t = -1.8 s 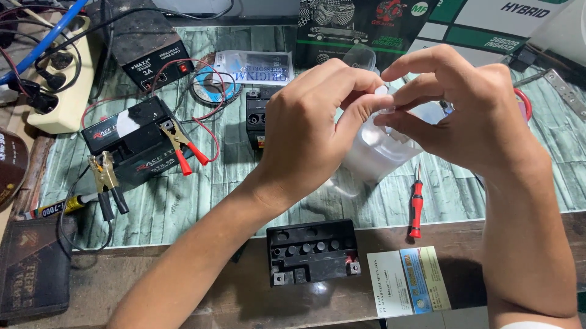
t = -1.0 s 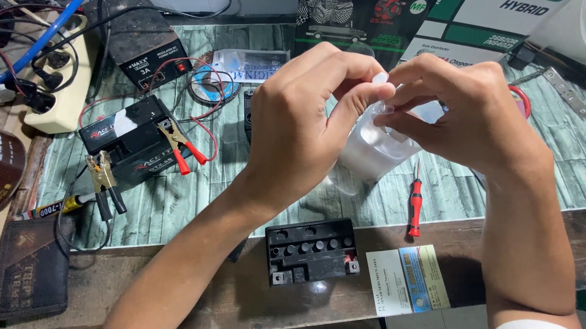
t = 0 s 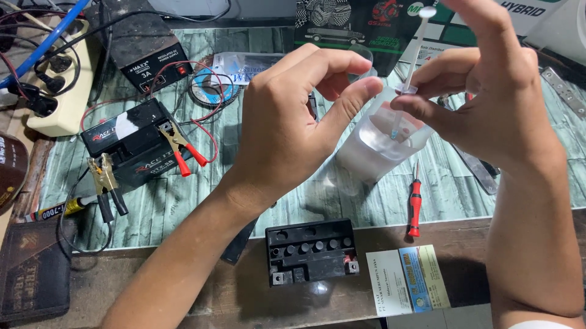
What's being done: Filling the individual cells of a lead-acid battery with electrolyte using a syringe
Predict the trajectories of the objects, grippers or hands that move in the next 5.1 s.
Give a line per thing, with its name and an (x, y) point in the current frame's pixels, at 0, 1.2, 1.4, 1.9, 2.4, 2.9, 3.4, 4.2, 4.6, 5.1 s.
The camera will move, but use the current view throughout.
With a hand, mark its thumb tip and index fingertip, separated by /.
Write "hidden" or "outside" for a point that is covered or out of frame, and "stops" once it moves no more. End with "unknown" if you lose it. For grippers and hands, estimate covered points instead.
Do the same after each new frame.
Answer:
clear plastic syringe: (404, 93) (452, 111) (377, 193) (285, 233) (290, 233) (287, 233) (284, 234) (291, 235) (293, 235) (296, 234)
left hand: (378, 86)/(365, 75) (266, 196)/(258, 204) (266, 190)/(260, 198) (260, 190)/(257, 197) stops
right hand: (392, 106)/(446, 1) (511, 90)/(482, 91) (376, 193)/(382, 178) (298, 231)/(345, 182) (308, 240)/(349, 162) (296, 237)/(344, 196) (294, 244)/(311, 194) (298, 240)/(313, 196) (301, 245)/(307, 200) (308, 249)/(309, 198)

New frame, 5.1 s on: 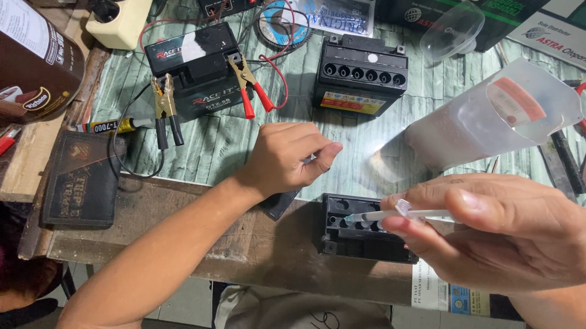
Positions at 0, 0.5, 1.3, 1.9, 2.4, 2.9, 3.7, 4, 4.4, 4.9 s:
clear plastic syringe: (395, 213) (389, 214) (386, 214) (377, 214) (566, 203) (475, 194) (460, 238) (459, 237) (454, 236) (454, 236)
right hand: (390, 230)/(447, 176) (393, 238)/(431, 181) (397, 239)/(413, 192) (365, 220)/(399, 198) (551, 230)/(546, 231) (512, 211)/(502, 193) (462, 231)/(425, 228) (456, 259)/(438, 220) (471, 250)/(438, 219) (476, 253)/(442, 219)

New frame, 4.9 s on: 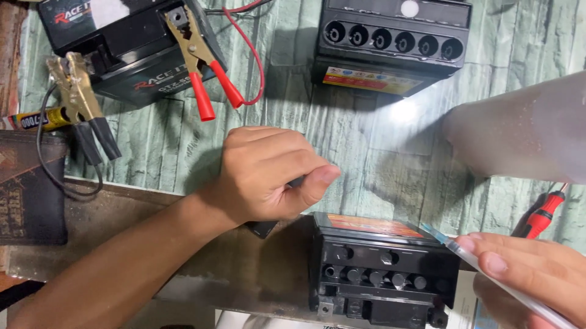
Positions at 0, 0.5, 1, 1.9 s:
clear plastic syringe: (502, 281) (514, 270) (480, 325) outside
left hand: (333, 170)/(319, 178) (326, 181)/(322, 183) (315, 229)/(327, 215) outside
right hand: (533, 316)/(486, 253) (530, 286)/(517, 240) outside/(488, 316) outside/(474, 295)

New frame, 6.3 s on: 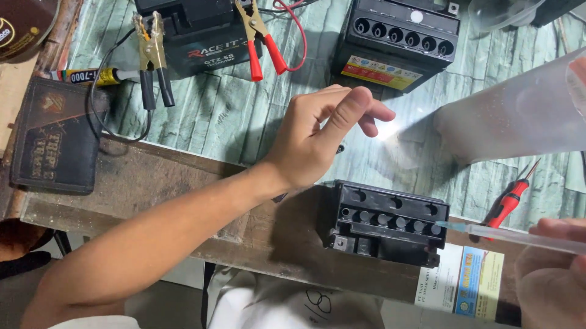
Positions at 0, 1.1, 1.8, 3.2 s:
clear plastic syringe: (522, 239) (449, 255) (443, 253) (442, 263)
left hand: (361, 96)/(391, 123) (342, 92)/(379, 122) (340, 93)/(380, 126) (393, 254)/(401, 248)
right hand: outside/(536, 243) (473, 292)/(458, 249) (530, 267)/(454, 240) (539, 310)/(508, 280)

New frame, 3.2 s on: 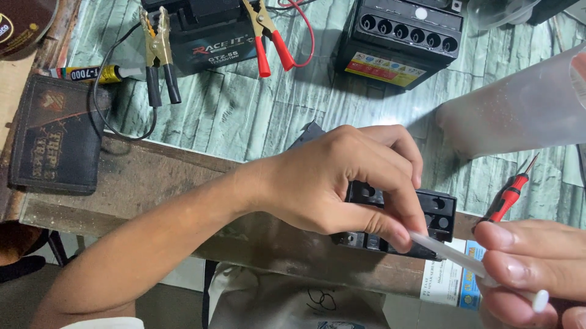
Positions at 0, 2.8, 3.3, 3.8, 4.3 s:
clear plastic syringe: (453, 255) (476, 252) (491, 252) (458, 240) (446, 239)
left hand: (410, 246)/(417, 240) (420, 248)/(427, 242) (410, 215)/(436, 197) (361, 115)/(397, 142) (355, 113)/(394, 144)
right hand: (547, 298)/(517, 271) (531, 221)/(546, 254) (496, 246)/(491, 232) (475, 242)/(465, 232) (463, 245)/(456, 231)

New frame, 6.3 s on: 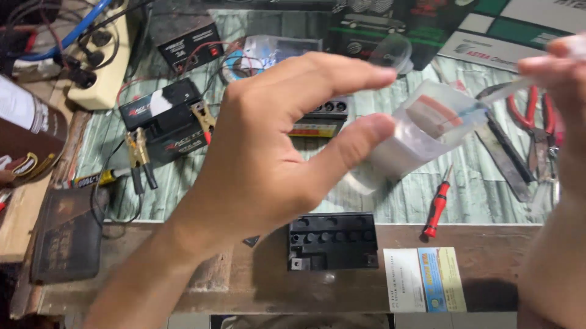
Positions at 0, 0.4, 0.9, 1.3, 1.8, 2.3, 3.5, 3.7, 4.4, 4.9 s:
clear plastic syringe: (517, 87) (475, 92) (449, 105) (439, 98) (431, 102) (432, 104) (430, 98) (435, 99) (437, 98) (474, 75)
left hand: (387, 123)/(388, 77) (489, 98)/(494, 39) (448, 101)/(441, 100) (444, 92)/(433, 91) (452, 81)/(436, 85) (456, 67)/(436, 76) (438, 90)/(445, 70) (447, 96)/(451, 59) (445, 91)/(456, 32) (450, 49)/outside
right hand: (543, 65)/(521, 71) (453, 96)/(515, 50) (426, 108)/(463, 75) (416, 116)/(453, 74) (411, 120)/(440, 80) (411, 124)/(432, 93) (417, 119)/(451, 71) (417, 117)/(456, 64) (416, 118)/(446, 60) (451, 91)/(488, 62)

